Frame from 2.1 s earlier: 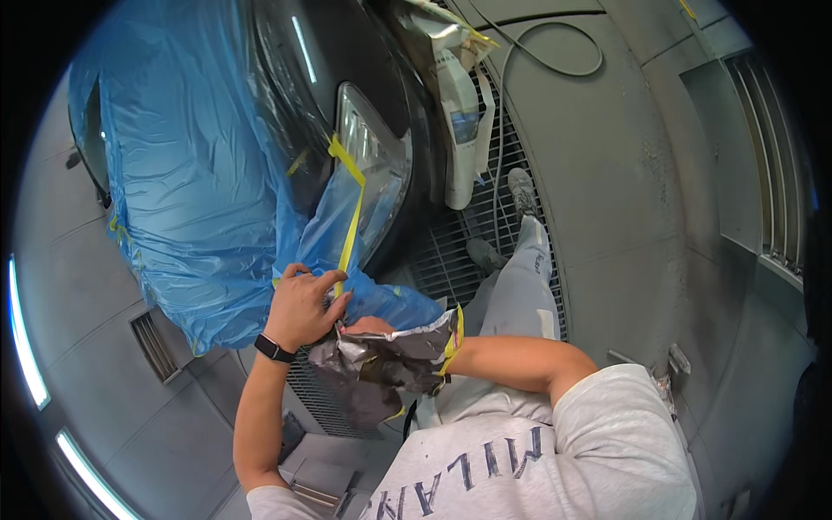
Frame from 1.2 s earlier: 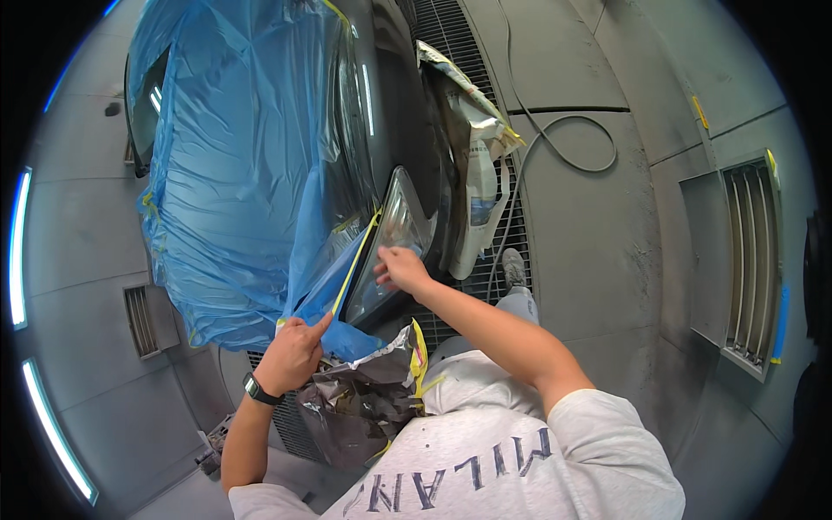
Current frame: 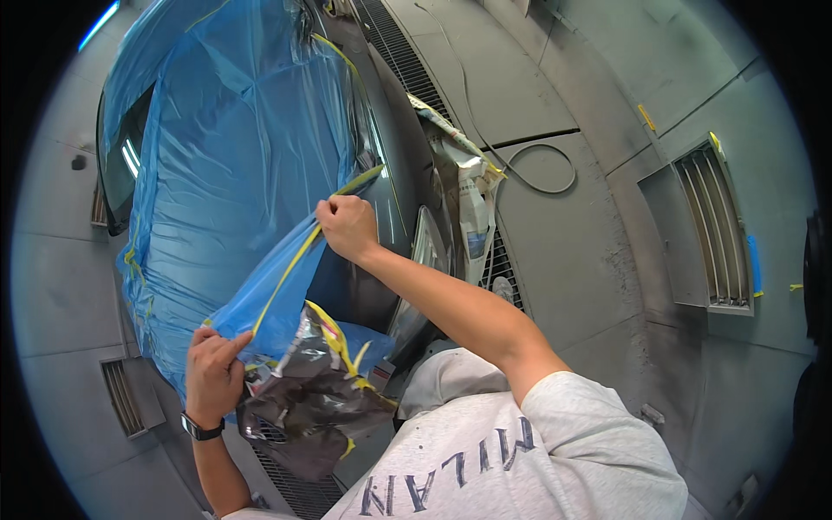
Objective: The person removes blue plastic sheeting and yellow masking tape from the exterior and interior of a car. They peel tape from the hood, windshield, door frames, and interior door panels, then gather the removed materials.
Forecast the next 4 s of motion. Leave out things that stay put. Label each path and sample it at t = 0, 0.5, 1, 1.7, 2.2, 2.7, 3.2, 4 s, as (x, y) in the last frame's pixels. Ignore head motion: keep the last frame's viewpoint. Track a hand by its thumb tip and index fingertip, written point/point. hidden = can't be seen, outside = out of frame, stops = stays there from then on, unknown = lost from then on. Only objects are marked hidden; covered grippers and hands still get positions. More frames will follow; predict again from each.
blue plastic sheeting with yellow tape: (234, 188) (220, 136) (231, 143) (244, 110) (254, 87) (256, 35) (264, 9) (208, 80)
left hand: (232, 359)/(246, 336) (114, 288)/(114, 269) (204, 255)/(192, 223) (341, 127)/(330, 109) (351, 104)/(345, 107) (281, 56)/(274, 61) (239, 35)/(229, 40) (129, 165)/(124, 184)
right hand: (320, 201)/(328, 219) (228, 245)/(242, 250) (469, 275)/(470, 275) (579, 184)/(578, 189) (557, 137)/(558, 142) (513, 105)/(513, 110) (531, 99)/(532, 104) (543, 103)/(545, 108)

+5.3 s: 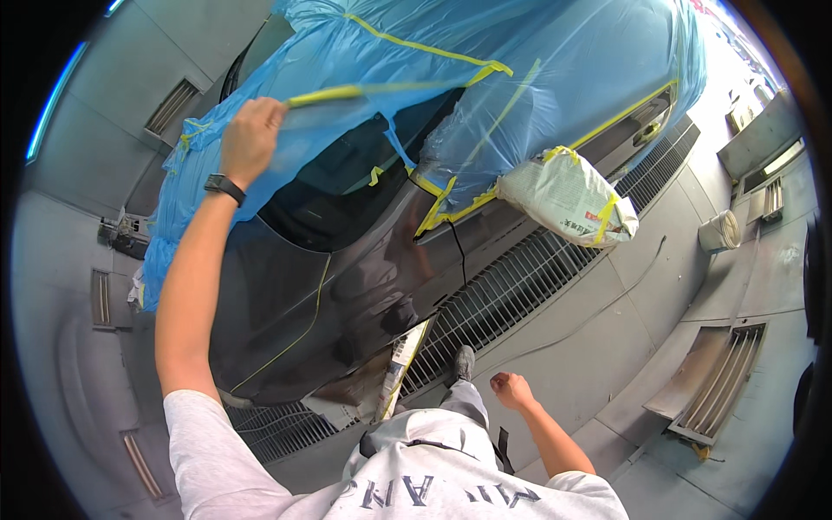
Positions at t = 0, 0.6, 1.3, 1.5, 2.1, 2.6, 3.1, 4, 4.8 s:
blue plastic sheeting with yellow tape: (422, 78) (300, 90) (264, 105) (286, 82) outside (515, 13) (507, 13) (467, 8) (480, 21)
small yellow tape scrap: (376, 174) (376, 174) (376, 174) (376, 174) (376, 174) (372, 175) (439, 160) hidden hidden
left hand: (298, 115)/(286, 119) (274, 167)/(260, 135) (196, 255)/(182, 242) (179, 196)/(181, 194) (405, 58)/(428, 3) (373, 183)/(362, 174) (436, 164)/(423, 160) (402, 178)/(418, 166) (470, 231)/(456, 229)
right hand: (493, 384)/(491, 383) (391, 192)/(346, 132) outside outside outside (562, 15)/outside (547, 0)/outside (461, 29)/(397, 18) (493, 140)/(461, 125)

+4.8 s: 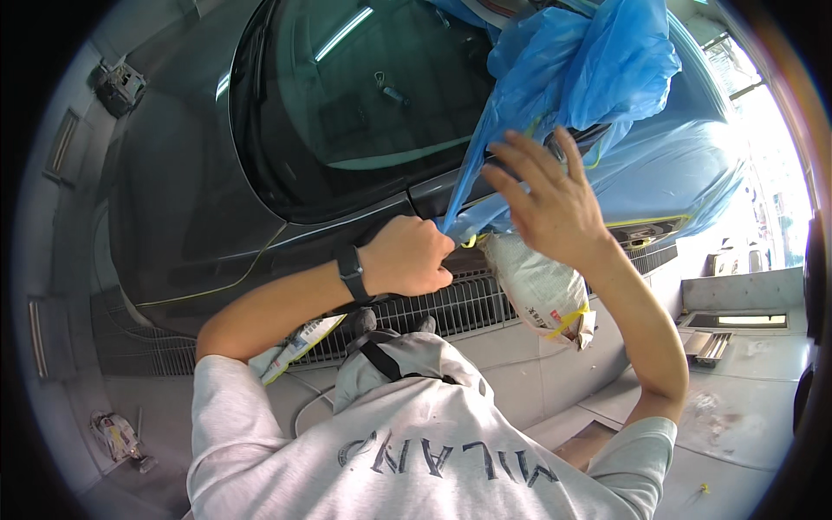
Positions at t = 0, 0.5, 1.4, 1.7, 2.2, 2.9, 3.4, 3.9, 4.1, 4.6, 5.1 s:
blue plastic sheeting with yellow tape: (578, 84) (552, 89) (520, 105) (513, 120) (496, 128) (463, 125) (462, 126) (454, 135) (469, 134) (454, 124) (428, 142)
yellow masking tape strip: hidden hidden hidden hidden hidden hidden hidden (489, 280) (523, 287) (582, 266) (524, 243)
left hand: (440, 270)/(428, 260) (472, 311)/(473, 294) (412, 250)/(406, 246) (423, 255)/(416, 237) (417, 254)/(406, 247) (454, 308)/(446, 307) (433, 326)/(421, 319) (413, 281)/(408, 260) (406, 236)/(428, 236) (396, 232)/(399, 232) (407, 265)/(417, 262)
right hand: (516, 204)/(496, 174) (463, 276)/(461, 240) (482, 231)/(469, 227) (484, 214)/(477, 208) (492, 235)/(493, 227) (533, 296)/(525, 294) (507, 291)/(498, 285) (491, 313)/(479, 315) (532, 324)/(529, 334) (584, 285)/(586, 298) (528, 272)/(517, 270)

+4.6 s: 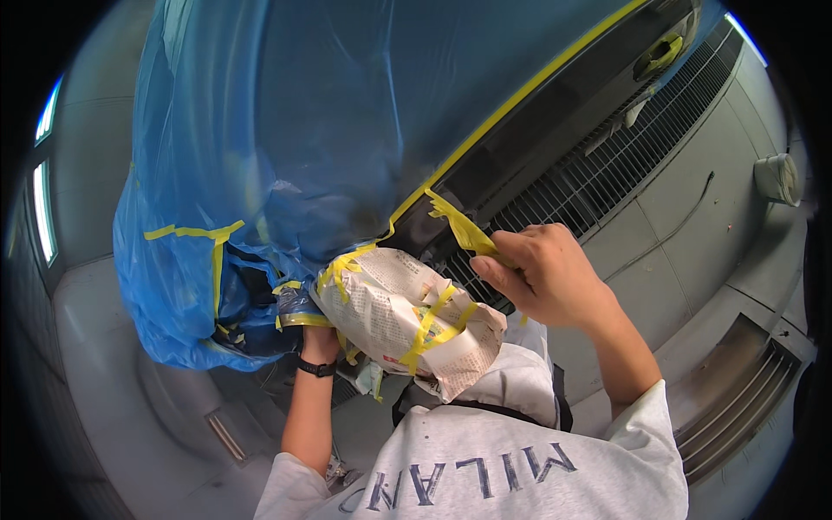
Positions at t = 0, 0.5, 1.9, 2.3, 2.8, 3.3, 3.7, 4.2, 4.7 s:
blue plastic sheeting with yellow tape: (293, 156) (293, 197) (287, 180) (296, 156) (271, 143) (304, 117) (302, 103) (318, 67) (294, 134)
yellow masking tape strip: (465, 230) (423, 224) (410, 227) (406, 225) (413, 214) (446, 185) (397, 187) (375, 153) (390, 163)
left hand: (311, 292)/(329, 278) (331, 315)/(355, 295) (325, 300)/(336, 289) (313, 290)/(321, 291) (337, 245)/(325, 261) (353, 128)/(359, 86) (257, 151)/(237, 105) (206, 93)/(206, 65) (140, 240)/(159, 182)
right hand: (476, 265)/(511, 272) (427, 264)/(427, 259) (419, 265)/(423, 257) (428, 272)/(433, 268) (421, 268)/(425, 255) (452, 210)/(442, 184) (407, 161)/(379, 176) (349, 159)/(382, 163) (344, 201)/(348, 225)

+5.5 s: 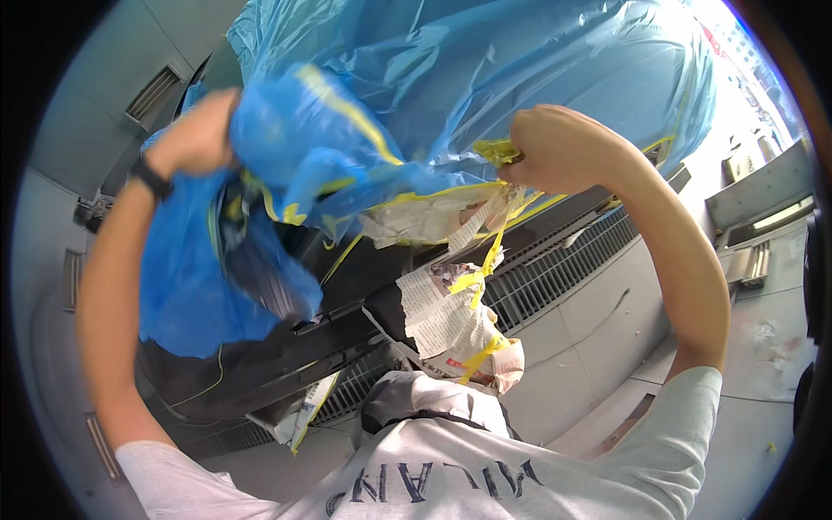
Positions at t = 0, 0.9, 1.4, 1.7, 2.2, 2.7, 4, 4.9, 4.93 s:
blue plastic sheeting with yellow tape: (351, 143) (398, 177) (430, 201) stops
taped newspaper wrapping: (455, 325) (472, 344) (501, 373) (486, 361) (510, 376) (526, 369) (491, 354) (518, 361) (518, 362)
yellow masking tape strip: (497, 152) (529, 267) stops
right hand: (513, 170)/(537, 168) (490, 299)/(474, 286) (550, 361)/(542, 355) (522, 330)/(492, 311) (535, 359)/(509, 364) (554, 377)/(530, 378) (590, 341)/(569, 331) (540, 350)/(492, 312) (542, 350)/(493, 317)

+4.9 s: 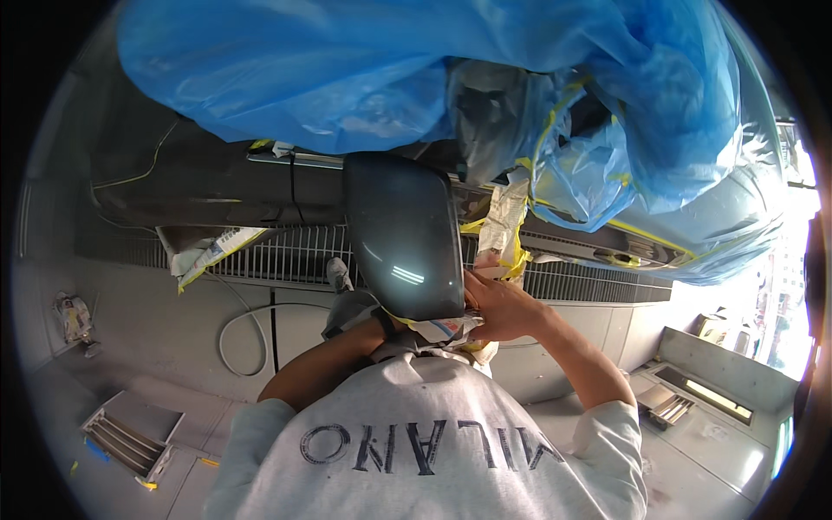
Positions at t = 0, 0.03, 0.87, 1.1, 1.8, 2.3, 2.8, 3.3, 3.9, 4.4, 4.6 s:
taped newspaper wrapping: (445, 328) (444, 328) (491, 334) (480, 326) (472, 319) (469, 325) (459, 313) (462, 295) (449, 291) (473, 291) (492, 304)
yellow masking tape strip: (516, 257) (516, 257) (516, 257) (516, 257) (516, 257) (516, 257) (516, 257) (516, 257) (516, 257) (511, 238) (519, 251)
small torn paper scrap: hidden hidden (378, 320) (263, 314) (384, 324) (291, 317) hidden hidden hidden hidden hidden
left hand: (447, 309)/(455, 307) (446, 314)/(454, 313) (377, 320)/(370, 312) (291, 311)/(295, 311) (389, 335)/(376, 315) (306, 318)/(308, 312) (441, 322)/(448, 303) (443, 279)/(449, 265) (437, 276)/(449, 277) (464, 287)/(466, 271) (492, 304)/(494, 280)
right hand: (473, 332)/(454, 263) (475, 333)/(451, 269) (512, 330)/(493, 314) (502, 324)/(481, 303) (495, 313)/(469, 291) (494, 317)/(470, 298) (483, 313)/(466, 280) (470, 283)/(462, 231) (379, 211)/(374, 210) (502, 281)/(502, 266) (525, 300)/(521, 295)

